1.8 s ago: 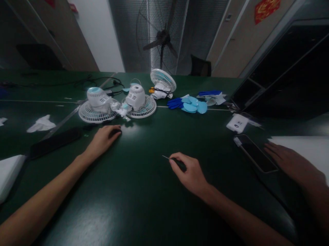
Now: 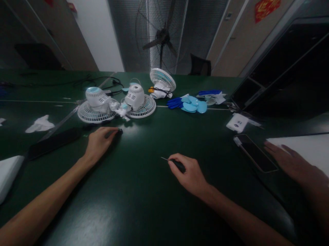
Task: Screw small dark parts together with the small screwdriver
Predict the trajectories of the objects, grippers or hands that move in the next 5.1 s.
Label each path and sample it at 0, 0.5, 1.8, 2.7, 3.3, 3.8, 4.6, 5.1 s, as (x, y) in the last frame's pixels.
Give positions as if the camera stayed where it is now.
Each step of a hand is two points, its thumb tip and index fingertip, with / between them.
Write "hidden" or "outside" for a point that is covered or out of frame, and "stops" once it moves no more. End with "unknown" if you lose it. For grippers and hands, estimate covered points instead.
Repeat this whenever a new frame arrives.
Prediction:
small black-handled screwdriver: (177, 163) (176, 164) (172, 171) (168, 175) (169, 175) (170, 169) (175, 162) (175, 163)
small dark plastic part: (118, 133) (117, 134) (145, 166) (146, 168) (146, 169) (147, 169) (151, 171) (116, 134)
left hand: (117, 133)/(118, 130) (117, 134)/(119, 131) (149, 169)/(153, 165) (151, 173)/(156, 169) (150, 173)/(156, 169) (151, 174)/(159, 162) (150, 176)/(156, 173) (120, 136)/(121, 132)
right hand: (170, 163)/(168, 163) (170, 163)/(167, 164) (167, 172)/(164, 170) (163, 176)/(160, 171) (164, 175)/(161, 172) (165, 169)/(162, 165) (170, 162)/(168, 161) (171, 163)/(168, 162)

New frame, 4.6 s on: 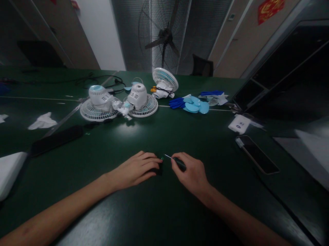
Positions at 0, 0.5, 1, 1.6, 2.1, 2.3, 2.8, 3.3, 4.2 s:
small dark plastic part: (155, 170) (120, 132) stops
left hand: (154, 175)/(160, 172) (123, 135)/(124, 130) (115, 129)/(115, 125) (116, 128)/(113, 128) (121, 130)/(119, 129) (124, 132)/(121, 131) stops

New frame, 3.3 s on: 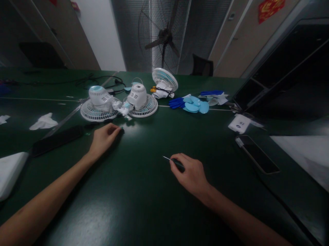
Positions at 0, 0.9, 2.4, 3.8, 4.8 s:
small black-handled screwdriver: (177, 163) (177, 163) (172, 173) (179, 167) (179, 167)
small dark plastic part: (120, 132) (120, 133) (149, 167) (123, 136) (124, 134)
left hand: (121, 130)/(120, 130) (122, 131)/(121, 132) (155, 172)/(158, 168) (130, 139)/(131, 133) (123, 132)/(123, 131)
right hand: (172, 163)/(170, 162) (172, 163)/(170, 162) (168, 172)/(165, 171) (173, 166)/(170, 165) (173, 167)/(169, 165)

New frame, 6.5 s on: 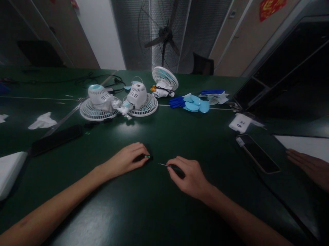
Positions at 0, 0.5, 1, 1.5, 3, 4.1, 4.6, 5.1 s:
small black-handled screwdriver: (175, 169) (173, 174) (173, 174) (170, 176) (172, 177) (167, 181) (169, 181) (170, 182)
small dark plastic part: (143, 158) (148, 169) (149, 171) (149, 171) (147, 172) (148, 172) (148, 172) (123, 134)
left hand: (146, 160)/(150, 158) (152, 173)/(155, 171) (153, 176)/(156, 173) (153, 177)/(156, 173) (152, 177)/(154, 173) (152, 177)/(155, 173) (151, 178)/(156, 174) (125, 135)/(128, 133)
right hand: (170, 169)/(166, 167) (169, 174)/(165, 173) (168, 174)/(164, 172) (166, 177)/(162, 173) (167, 178)/(163, 175) (162, 182)/(157, 175) (165, 182)/(160, 177) (166, 183)/(161, 178)

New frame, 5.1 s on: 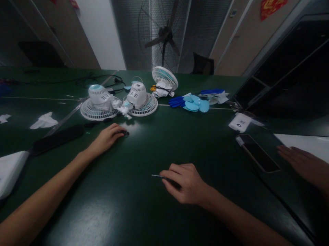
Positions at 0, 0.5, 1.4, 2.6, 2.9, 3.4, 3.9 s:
small dark plastic part: (123, 133) (115, 129) (117, 130) stops
left hand: (125, 134)/(128, 132) (112, 133)/(112, 128) (117, 129)/(116, 127) (118, 131)/(119, 127) (115, 128)/(114, 125) (114, 127)/(115, 124) (119, 128)/(120, 123)

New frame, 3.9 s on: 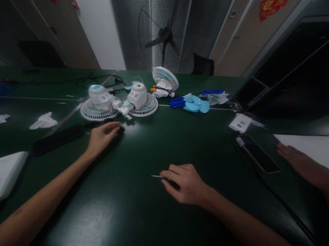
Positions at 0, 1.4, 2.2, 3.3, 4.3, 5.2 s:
small black-handled screwdriver: (169, 181) (169, 181) (169, 181) (169, 182) (169, 181) (175, 177)
small dark plastic part: (120, 130) (119, 130) (120, 130) (119, 130) (124, 136) (151, 172)
left hand: (120, 129)/(121, 124) (118, 129)/(119, 126) (117, 132)/(119, 127) (117, 132)/(119, 127) (127, 137)/(129, 135) (154, 178)/(158, 171)
right hand: (165, 182)/(160, 177) (165, 182)/(160, 178) (165, 182)/(160, 179) (164, 182)/(160, 178) (165, 182)/(160, 178) (169, 176)/(166, 175)

